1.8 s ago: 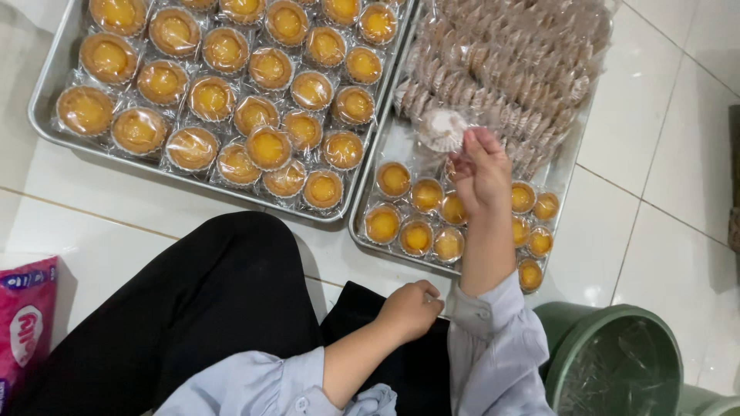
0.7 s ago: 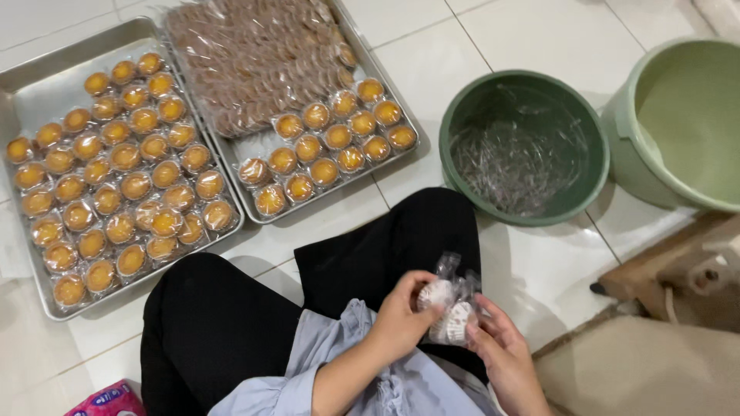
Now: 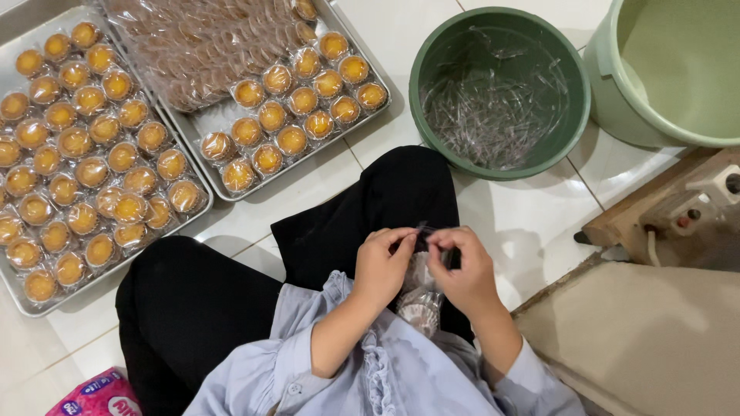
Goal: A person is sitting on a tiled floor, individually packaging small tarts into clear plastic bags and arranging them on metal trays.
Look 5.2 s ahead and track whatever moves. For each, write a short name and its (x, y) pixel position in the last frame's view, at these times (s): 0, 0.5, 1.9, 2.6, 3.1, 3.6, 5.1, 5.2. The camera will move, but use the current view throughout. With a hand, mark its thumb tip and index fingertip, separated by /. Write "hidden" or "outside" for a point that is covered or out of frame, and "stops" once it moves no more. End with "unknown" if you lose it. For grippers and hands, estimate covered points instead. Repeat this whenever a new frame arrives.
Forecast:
bagged tart in white paper cup: (421, 266) (421, 267) (416, 254) (418, 195) stops
bagged tart in white paper cup: (419, 303) (419, 303) (419, 303) (416, 301) (417, 294) (417, 269) hidden hidden
bagged tart in white paper cup: (419, 318) (419, 318) (419, 318) (419, 318) (419, 318) (419, 318) (413, 297) (412, 298)
left hand: (412, 236)/(415, 232) (412, 245)/(417, 235) (393, 246)/(401, 237) (409, 290)/(412, 282) (404, 266)/(412, 259) (397, 254)/(398, 243) (398, 270)/(402, 263) (397, 269)/(405, 261)
right hand: (433, 245)/(444, 247) (425, 225)/(440, 238) (461, 248)/(452, 237) (422, 286)/(435, 299) (463, 242)/(489, 249) (450, 254)/(461, 244) (420, 252)/(432, 253) (410, 262)/(417, 263)

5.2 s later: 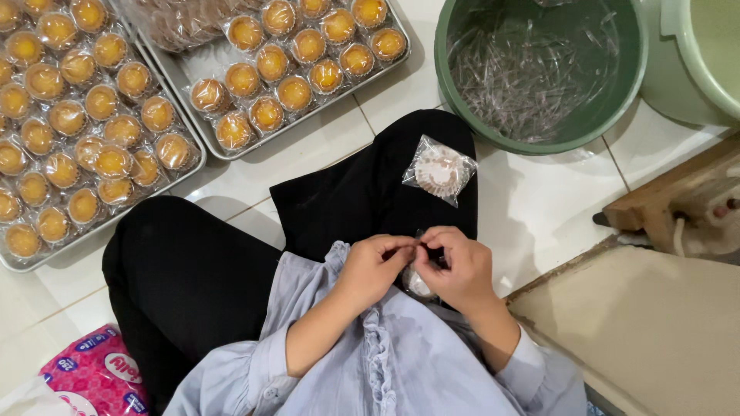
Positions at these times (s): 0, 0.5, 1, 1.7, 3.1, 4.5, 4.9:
bagged tart in white paper cup: (439, 170) (439, 170) (439, 170) (439, 170) (337, 196) outside outside
bagged tart in white paper cup: (421, 278) (424, 268) (426, 267) (425, 257) hidden hidden hidden
left hand: (408, 249)/(418, 241) (404, 247)/(410, 236) (401, 250)/(406, 242) (414, 248)/(408, 224) (330, 190)/(327, 173) (212, 73)/(187, 63) (215, 117)/(199, 102)
right hand: (424, 244)/(432, 247) (513, 222)/(547, 223) (454, 255)/(477, 242) (450, 251)/(453, 244) (335, 197)/(345, 149) outside outside

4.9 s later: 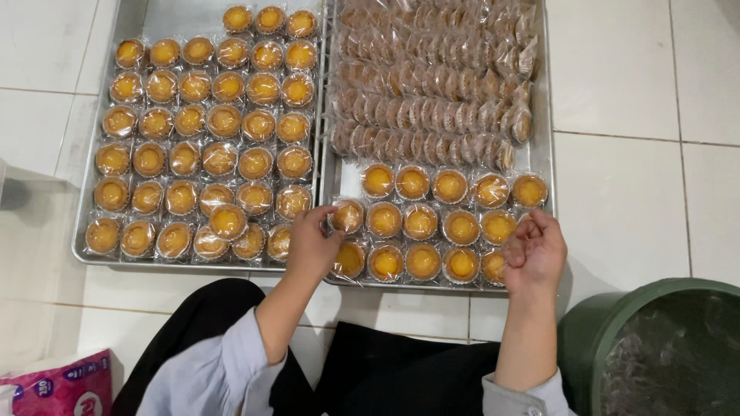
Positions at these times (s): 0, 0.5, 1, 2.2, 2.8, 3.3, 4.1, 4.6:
bagged tart in white paper cup: (520, 125) (520, 125) (530, 142) outside outside outside outside outside
left hand: (342, 234)/(337, 212) (300, 207)/(300, 195) (304, 208)/(301, 195) outside outside outside outside outside
right hand: (538, 212)/(531, 218) (480, 162)/(492, 127) (545, 147)/(550, 142) outside outside outside outside outside

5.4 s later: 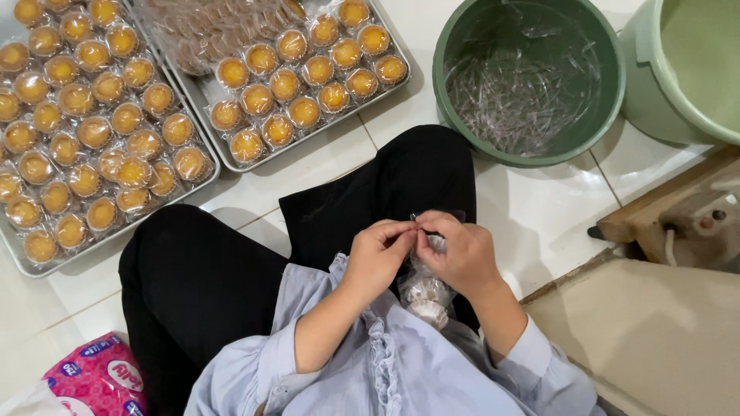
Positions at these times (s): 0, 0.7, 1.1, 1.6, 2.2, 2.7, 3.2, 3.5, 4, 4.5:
bagged tart in white paper cup: (430, 246) (432, 250) (431, 246) (430, 225) (431, 178) stops
bagged tart in white paper cup: (424, 292) (424, 292) (424, 292) (424, 292) (430, 296) (432, 292) (427, 255) (428, 251) (448, 251) (443, 240)
left hand: (414, 231)/(420, 222) (412, 236)/(414, 223) (405, 229)/(413, 225) (396, 246)/(395, 213) (410, 293)/(419, 286) (418, 266)/(427, 260) (410, 241)/(410, 229) (407, 234)/(410, 226) (427, 235)/(414, 218) (404, 246)/(403, 226)
right hand: (420, 228)/(427, 223) (481, 239)/(496, 226) (456, 235)/(457, 233) (457, 213)/(457, 207) (414, 296)/(430, 288) (465, 241)/(489, 264) (479, 239)/(491, 229) (456, 233)/(470, 218) (493, 239)/(481, 229) (464, 224)/(465, 219)

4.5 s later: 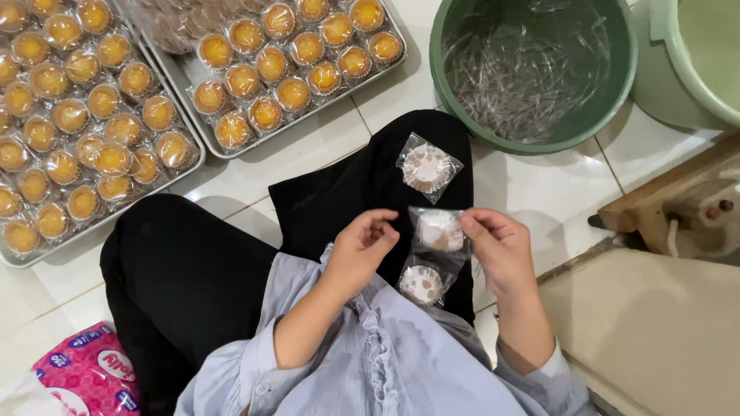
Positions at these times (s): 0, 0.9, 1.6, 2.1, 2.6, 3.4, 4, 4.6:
bagged tart in white paper cup: (439, 230) (395, 202) (427, 162) (427, 162) (427, 162) (427, 162) (427, 162) hidden
bagged tart in white paper cup: (422, 284) (422, 284) (422, 284) (420, 275) (426, 264) (422, 261) (418, 243) (430, 158)
left hand: (399, 237)/(398, 216) (390, 202)/(376, 189) (394, 192)/(390, 188) (413, 250)/(418, 247) (405, 242)/(411, 235) (398, 246)/(403, 239) (407, 238)/(400, 217) (420, 150)/(421, 139)
right hand: (462, 215)/(463, 209) (431, 218)/(448, 206) (467, 185)/(481, 174) (423, 248)/(429, 244) (499, 219)/(535, 218) (448, 252)/(452, 244) (443, 241)/(446, 234) (457, 176)/(453, 162)

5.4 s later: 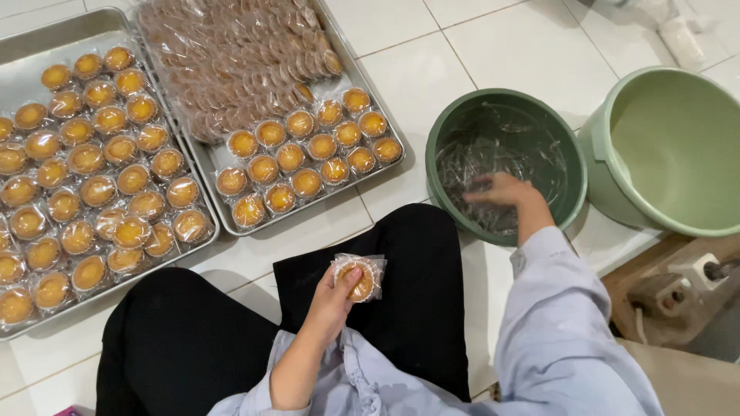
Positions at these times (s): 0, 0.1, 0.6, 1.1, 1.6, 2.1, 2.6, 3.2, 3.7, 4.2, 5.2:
bagged tart in white paper cup: (357, 278) (358, 278) (353, 277) (328, 252) (266, 189) (211, 153) stops
small stack of bagged tarts: hidden hidden hidden hidden (299, 94) (299, 94) (299, 94) (294, 85) (374, 252) (434, 316) (428, 339)
left hand: (358, 269)/(358, 264) (357, 269)/(358, 264) (351, 265)/(356, 259) (320, 239)/(323, 232) (239, 215)/(251, 203) (296, 208)/(304, 210) (300, 211)/(309, 216) (292, 209)/(301, 214) (344, 258)/(337, 214) (418, 321)/(429, 304) (414, 298)/(420, 290)
right hand: (474, 155)/(478, 155) (480, 158)/(483, 152) (501, 152)/(501, 140) (445, 167)/(453, 146) (254, 189)/(254, 176) (197, 153)/(197, 143) (228, 121)/(214, 118) (287, 73)/(283, 68) (370, 218)/(367, 226) (444, 325)/(445, 292) (424, 301)/(432, 303)

